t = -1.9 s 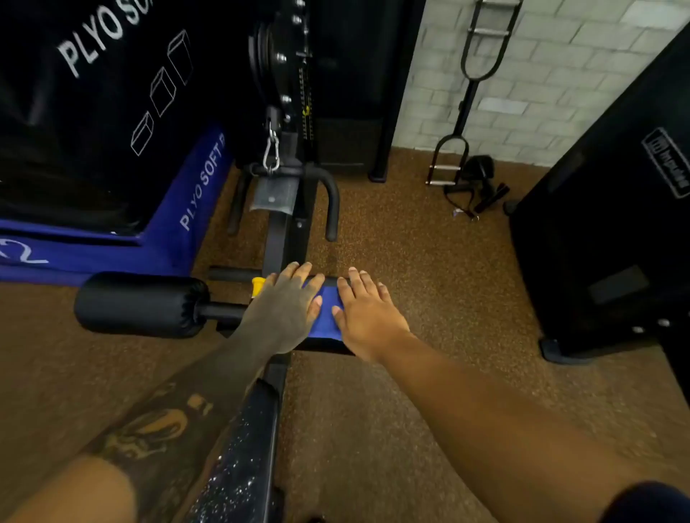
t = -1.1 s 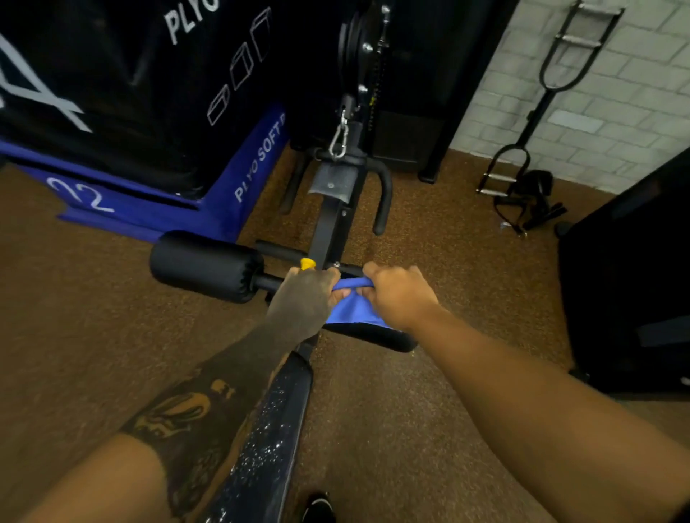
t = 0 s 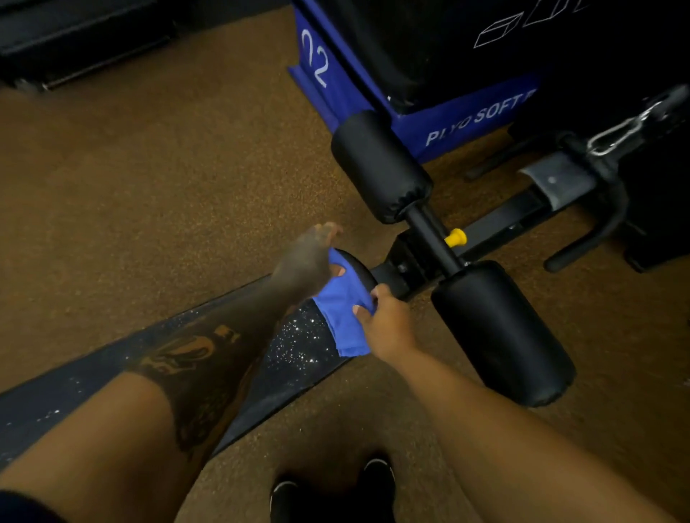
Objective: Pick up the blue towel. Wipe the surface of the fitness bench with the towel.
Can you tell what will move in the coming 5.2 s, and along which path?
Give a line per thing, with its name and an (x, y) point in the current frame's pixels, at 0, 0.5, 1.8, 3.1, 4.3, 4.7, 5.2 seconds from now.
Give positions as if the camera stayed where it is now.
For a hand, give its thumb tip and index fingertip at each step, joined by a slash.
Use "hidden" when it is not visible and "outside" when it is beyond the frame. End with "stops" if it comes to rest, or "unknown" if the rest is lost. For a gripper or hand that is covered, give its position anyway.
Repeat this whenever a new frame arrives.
blue towel: (346, 304) (332, 298) (331, 315) (306, 319) (281, 319) (276, 300) (273, 316)
left hand: (340, 269)/(339, 229) (307, 298)/(287, 266) (296, 326)/(265, 293) (276, 343)/(250, 307) (296, 404)/(230, 331) (288, 409)/(226, 335) (287, 411)/(226, 333)
right hand: (355, 307)/(368, 304) (333, 306)/(337, 264) (331, 322)/(322, 285) (289, 336)/(286, 295) (266, 336)/(262, 297) (269, 309)/(272, 272) (254, 315)/(249, 282)

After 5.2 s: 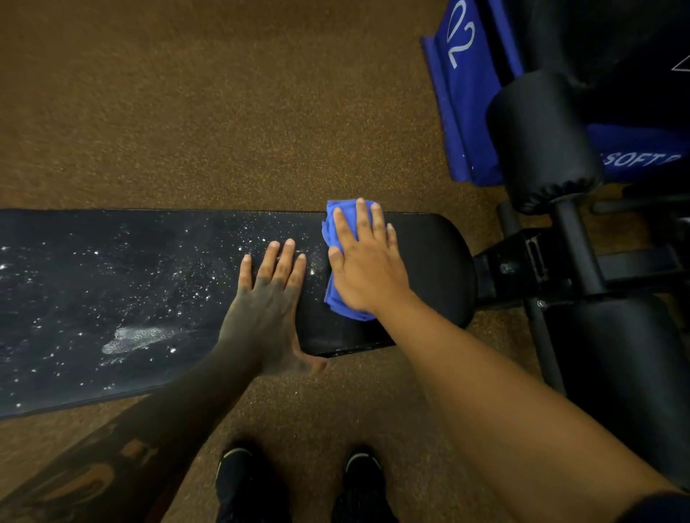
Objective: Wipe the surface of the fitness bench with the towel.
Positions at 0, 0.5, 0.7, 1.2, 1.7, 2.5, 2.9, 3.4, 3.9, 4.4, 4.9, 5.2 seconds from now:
blue towel: (353, 257) (345, 256) (339, 266) (310, 273) (329, 295) (345, 320) (314, 305) (302, 285) (288, 252) (264, 270) (254, 245) (226, 272)
left hand: (337, 363)/(299, 251) (337, 362)/(294, 250) (333, 364)/(286, 253) (309, 369)/(265, 254) (299, 373)/(263, 258) (277, 382)/(268, 265) (278, 378)/(251, 262) (270, 378)/(241, 263) (242, 384)/(199, 265) (240, 379)/(200, 259) (221, 379)/(177, 260) (212, 383)/(173, 261)
right hand: (335, 246)/(342, 209) (322, 250)/(332, 209) (313, 269)/(323, 225) (290, 279)/(297, 234) (318, 299)/(331, 254) (339, 327)/(359, 291) (298, 297)/(313, 257) (279, 275)/(299, 234) (261, 245)/(280, 206) (246, 274)/(252, 228) (237, 233)/(249, 194) (199, 279)/(207, 230)

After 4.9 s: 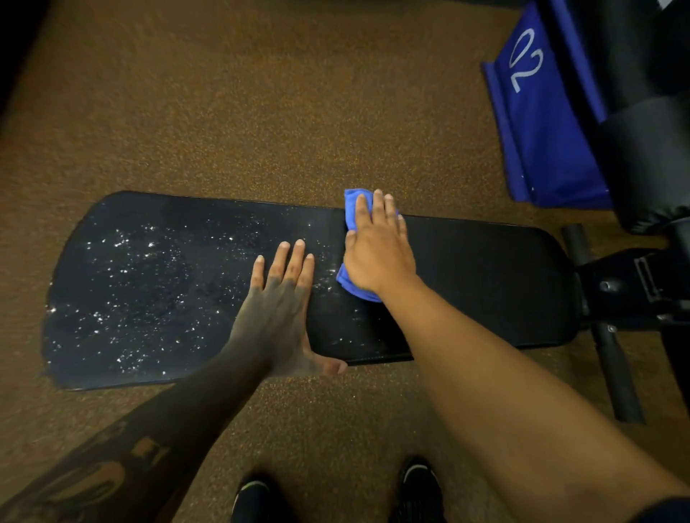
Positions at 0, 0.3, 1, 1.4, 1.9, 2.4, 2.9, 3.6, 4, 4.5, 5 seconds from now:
blue towel: (367, 244) (348, 266) (342, 259) (362, 283) (331, 302) (336, 305) (320, 274) (296, 283) (293, 254) (274, 236) (261, 228)
left hand: (353, 366)/(307, 251) (344, 369)/(304, 251) (332, 368)/(294, 249) (327, 375)/(296, 254) (309, 381)/(289, 261) (311, 379)/(289, 260) (298, 380)/(276, 260) (271, 382)/(245, 259) (268, 378)/(238, 256) (263, 380)/(231, 256) (236, 378)/(204, 256)
right hand: (355, 231)/(366, 195) (325, 270)/(334, 225) (327, 250)/(340, 211) (356, 276)/(372, 236) (321, 310)/(338, 262) (334, 325)/(339, 280) (309, 283)/(316, 239) (281, 290)/(293, 246) (279, 259)/(293, 216) (251, 251)/(263, 205) (262, 249)/(254, 197)

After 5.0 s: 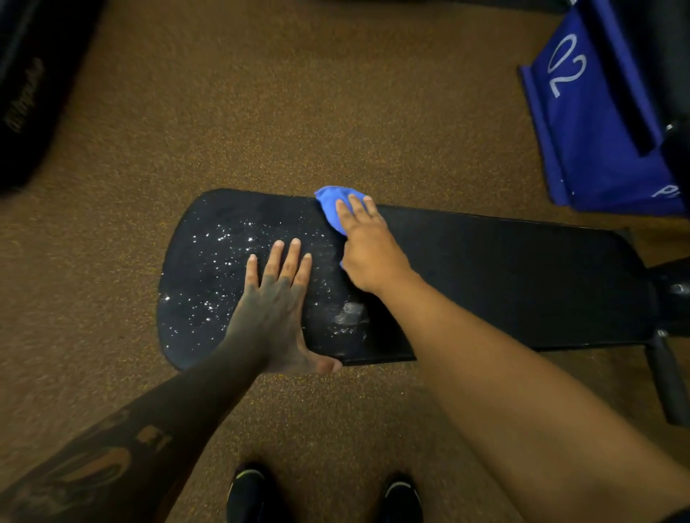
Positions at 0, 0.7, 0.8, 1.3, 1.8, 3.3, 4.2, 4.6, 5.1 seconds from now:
blue towel: (349, 225) (352, 266) (341, 287) (344, 287) (351, 289) (290, 223) (271, 242) (242, 253) (217, 249)
left hand: (346, 365)/(304, 251) (346, 366)/(303, 251) (344, 366)/(301, 253) (331, 372)/(298, 253) (329, 371)/(294, 253) (307, 357)/(251, 251) (200, 242)/(171, 224) (185, 238)/(178, 224) (175, 252)/(184, 231)
right hand: (350, 246)/(344, 196) (358, 289)/(348, 240) (335, 323)/(335, 266) (338, 315)/(345, 258) (346, 313)/(355, 261) (272, 245)/(277, 204) (257, 234)/(263, 194) (235, 261)/(228, 211) (212, 268)/(202, 212)

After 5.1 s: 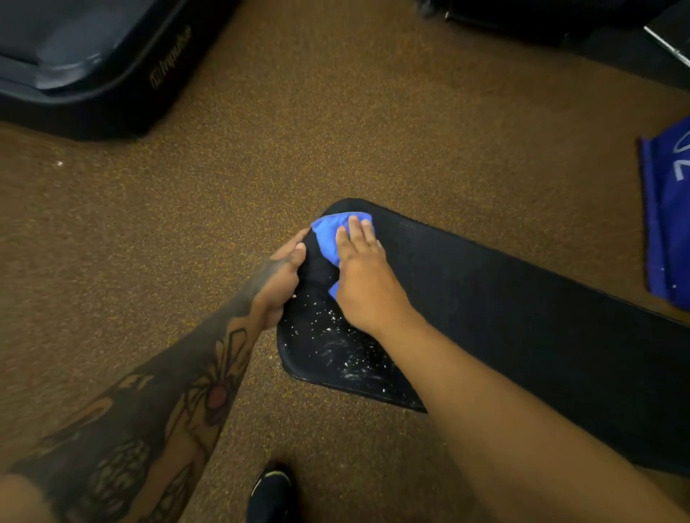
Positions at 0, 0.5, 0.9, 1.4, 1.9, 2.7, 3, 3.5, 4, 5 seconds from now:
blue towel: (347, 259) (343, 242) (328, 247) (294, 290) (293, 278) (321, 295) (339, 328) (340, 334) (395, 338) (352, 349)
left hand: (304, 250)/(314, 231) (304, 242)/(320, 241) (286, 240)/(322, 238) (235, 246)/(305, 254) (246, 258)/(300, 260) (287, 252)/(315, 253) (296, 254)/(323, 257) (306, 256)/(309, 244) (311, 260)/(305, 232) (304, 262)/(305, 233)
right hand: (337, 277)/(344, 219) (335, 254)/(339, 202) (327, 255)/(327, 205) (305, 306)/(280, 266) (307, 286)/(284, 254) (339, 317)/(313, 269) (360, 344)/(330, 303) (336, 380)/(330, 316) (380, 378)/(397, 326) (334, 400)/(348, 342)

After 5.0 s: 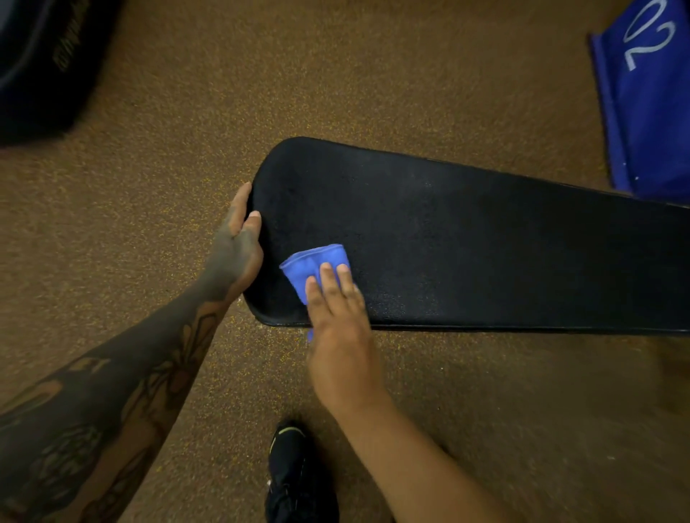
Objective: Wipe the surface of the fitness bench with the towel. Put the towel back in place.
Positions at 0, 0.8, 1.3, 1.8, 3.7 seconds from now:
blue towel: (320, 287) (400, 198) (311, 198) (333, 218) outside
left hand: (254, 211)/(250, 183) (251, 210)/(247, 181) (249, 212)/(245, 184) (334, 166)/(319, 131) outside
right hand: (313, 338)/(314, 280) (400, 209)/(407, 176) (316, 222)/(303, 177) (336, 207)/(361, 217) outside

